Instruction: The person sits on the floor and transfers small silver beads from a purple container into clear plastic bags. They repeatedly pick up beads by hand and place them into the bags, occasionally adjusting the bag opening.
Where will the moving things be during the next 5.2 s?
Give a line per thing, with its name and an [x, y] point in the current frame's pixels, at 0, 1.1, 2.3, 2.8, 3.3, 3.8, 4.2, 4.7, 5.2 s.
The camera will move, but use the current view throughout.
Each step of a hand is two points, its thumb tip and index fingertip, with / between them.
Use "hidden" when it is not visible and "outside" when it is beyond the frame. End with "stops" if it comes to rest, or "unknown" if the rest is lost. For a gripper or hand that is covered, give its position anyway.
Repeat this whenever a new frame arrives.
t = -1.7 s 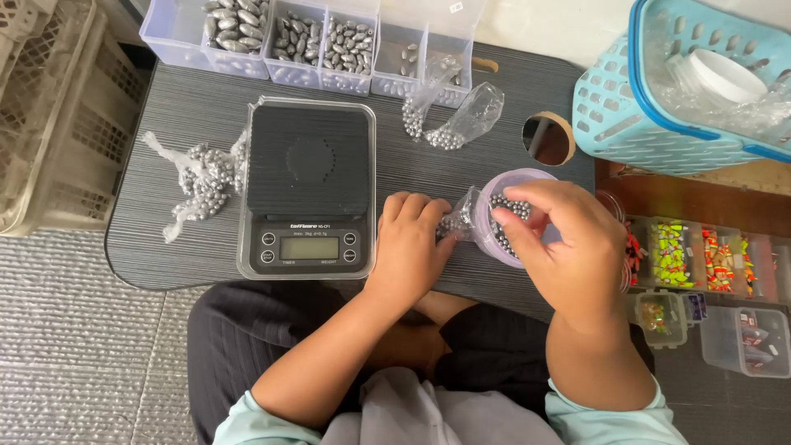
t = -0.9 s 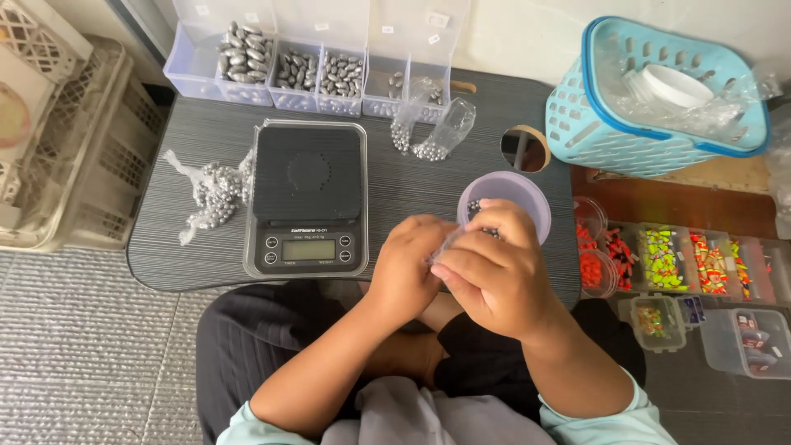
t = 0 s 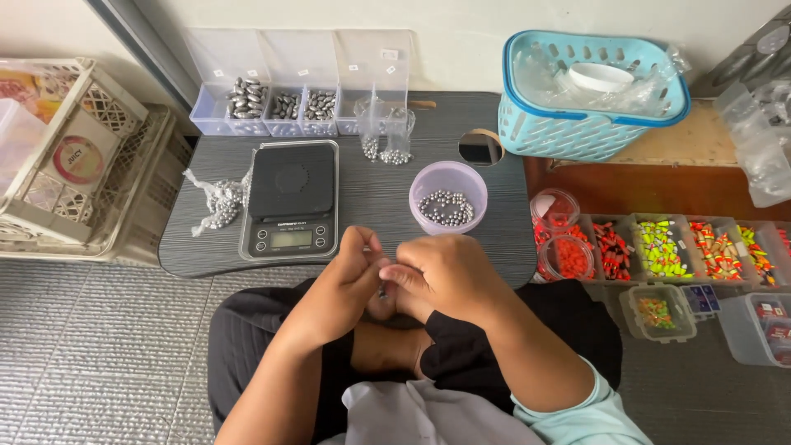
small clear plastic bag of silver beads: [382, 284] [410, 217] [437, 232] [427, 230] [423, 243] [416, 234] [411, 257] [355, 216] [383, 218]
left hand: [383, 260]/[381, 252] [407, 213]/[409, 222] [444, 250]/[446, 239] [427, 227]/[423, 223] [422, 237]/[417, 232] [423, 227]/[421, 233] [427, 243]/[431, 233] [374, 220]/[371, 212] [398, 219]/[389, 217]
right hand: [384, 266]/[416, 274] [417, 227]/[430, 234] [454, 230]/[453, 230] [444, 223]/[434, 217] [439, 239]/[432, 244] [434, 232]/[428, 228] [433, 226]/[431, 226] [459, 211]/[459, 199] [428, 220]/[422, 212]

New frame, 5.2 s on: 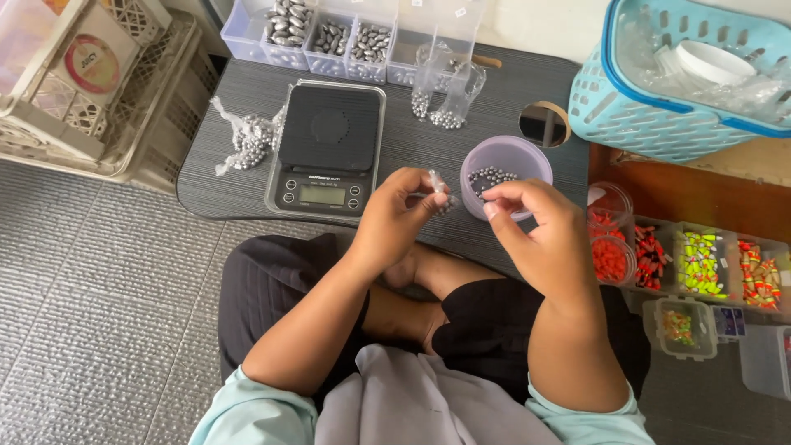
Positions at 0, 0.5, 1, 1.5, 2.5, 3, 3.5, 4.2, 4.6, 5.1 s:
small clear plastic bag of silver beads: [441, 195] [258, 133] [250, 152] stops
small clear plastic bag: hidden hidden [692, 51] [686, 10] [472, 260] [473, 227] [436, 197] [438, 173] [458, 171] [455, 169]
left hand: [450, 196]/[438, 191] [249, 114]/[243, 114] [207, 135]/[203, 131] [196, 142]/[197, 135] [482, 277]/[477, 207] [475, 264]/[465, 213] [436, 168]/[424, 184] [417, 171]/[428, 171] [451, 171]/[467, 161] [453, 171]/[467, 155]
right hand: [490, 205]/[487, 196] [565, 178]/[559, 171] [692, 47]/[693, 31] outside [484, 226]/[485, 227] [497, 209]/[516, 208] [494, 168]/[490, 165] [492, 199]/[486, 205] [512, 148]/[510, 133] [484, 158]/[481, 128]

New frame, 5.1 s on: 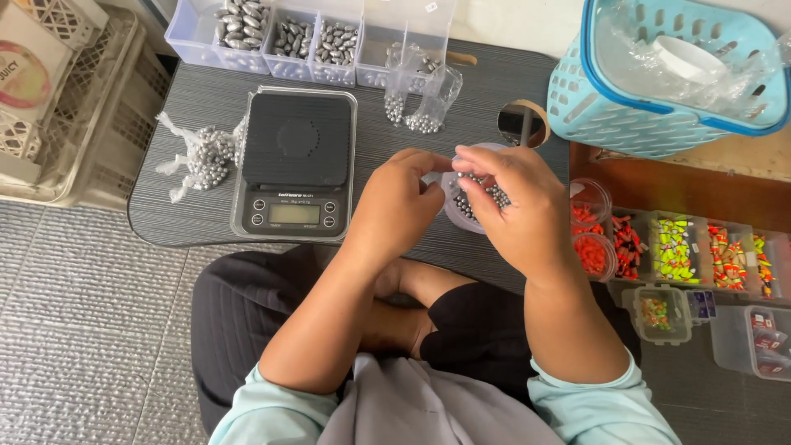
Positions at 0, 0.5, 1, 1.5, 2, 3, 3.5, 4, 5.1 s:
small clear plastic bag: [433, 183] [427, 195] [433, 188] [430, 193] [430, 195] [429, 195] [434, 197] stops
left hand: [431, 186]/[445, 167] [417, 192]/[437, 170] [422, 192]/[442, 164] [424, 201]/[438, 170] [430, 204]/[444, 172] [425, 206]/[440, 170] [428, 205]/[442, 170] [433, 206]/[448, 170] [432, 210]/[449, 175]
right hand: [464, 175]/[459, 145] [457, 198]/[463, 177] [468, 205]/[478, 195] [480, 186]/[474, 179] [463, 175]/[465, 163] [458, 179]/[458, 172] [467, 213]/[464, 207] [488, 175]/[487, 164] [460, 214]/[465, 186]

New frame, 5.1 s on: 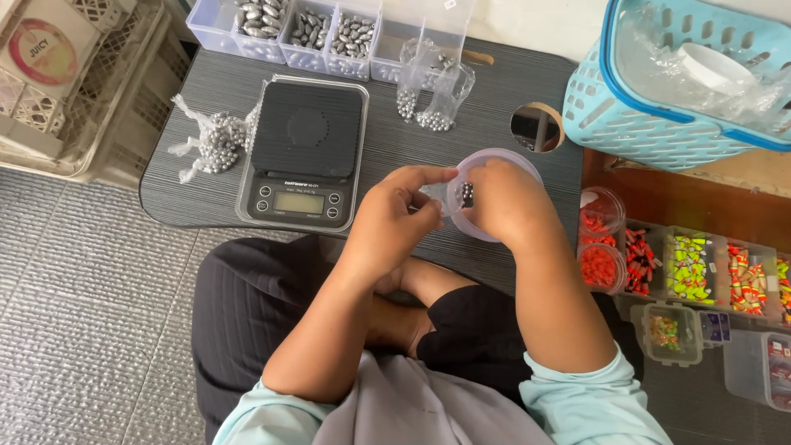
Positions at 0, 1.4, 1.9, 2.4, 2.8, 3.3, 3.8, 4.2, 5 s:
small clear plastic bag: [435, 197] [441, 196] [435, 197] [435, 197] [437, 193] [434, 178] [445, 208] [437, 192] [442, 194]
left hand: [432, 206]/[452, 172] [438, 209]/[458, 174] [432, 205]/[450, 171] [431, 205]/[451, 171] [428, 201]/[447, 167] [451, 222]/[402, 135] [429, 215]/[435, 178] [444, 214]/[429, 183] [444, 214]/[433, 189]
right hand: [464, 214]/[470, 186] [491, 174]/[486, 168] [483, 181]/[469, 157] [477, 160]/[470, 152] [463, 215]/[461, 196] [469, 205]/[471, 203] [469, 175]/[474, 171] [459, 180]/[464, 170] [473, 212]/[471, 187]

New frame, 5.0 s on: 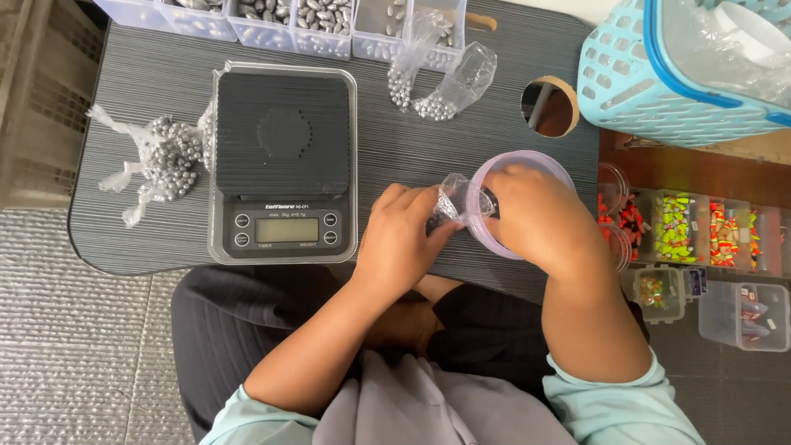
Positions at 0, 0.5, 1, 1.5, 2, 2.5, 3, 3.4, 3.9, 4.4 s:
left hand: [456, 225]/[442, 198] [456, 226]/[442, 197] [455, 229]/[446, 196] [451, 230]/[446, 195] [439, 226]/[447, 193] [451, 225]/[449, 194] [449, 229]/[448, 194] [450, 224]/[447, 192] [459, 227]/[444, 191] [458, 226]/[445, 191]
right hand: [488, 220]/[482, 189] [495, 217]/[496, 209] [537, 193]/[548, 190] [515, 208]/[524, 205] [514, 195]/[507, 187] [496, 229]/[493, 219] [502, 227]/[495, 212] [508, 218]/[508, 212] [494, 207]/[495, 184] [500, 220]/[498, 201]

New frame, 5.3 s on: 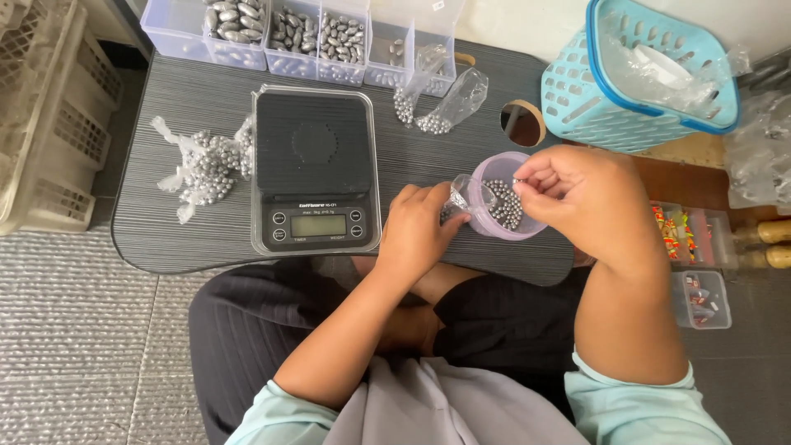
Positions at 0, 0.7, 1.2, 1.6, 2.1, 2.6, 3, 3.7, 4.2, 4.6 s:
small clear plastic bag: [460, 198] [460, 197] [462, 198] [458, 197] [445, 196] [450, 197] [451, 200] [451, 203] [447, 189] [447, 187]
left hand: [467, 218]/[450, 187] [467, 219]/[450, 191] [464, 220]/[451, 189] [464, 222]/[447, 190] [464, 221]/[448, 194] [466, 220]/[448, 193] [461, 220]/[447, 190] [460, 225]/[447, 189] [435, 217]/[432, 189] [436, 216]/[432, 192]
right hand: [522, 190]/[519, 178] [504, 192]/[502, 170] [496, 211]/[486, 197] [496, 209]/[494, 206] [486, 214]/[485, 206] [499, 203]/[496, 196] [496, 194]/[491, 171] [487, 211]/[477, 196] [482, 215]/[479, 209] [485, 212]/[486, 207]

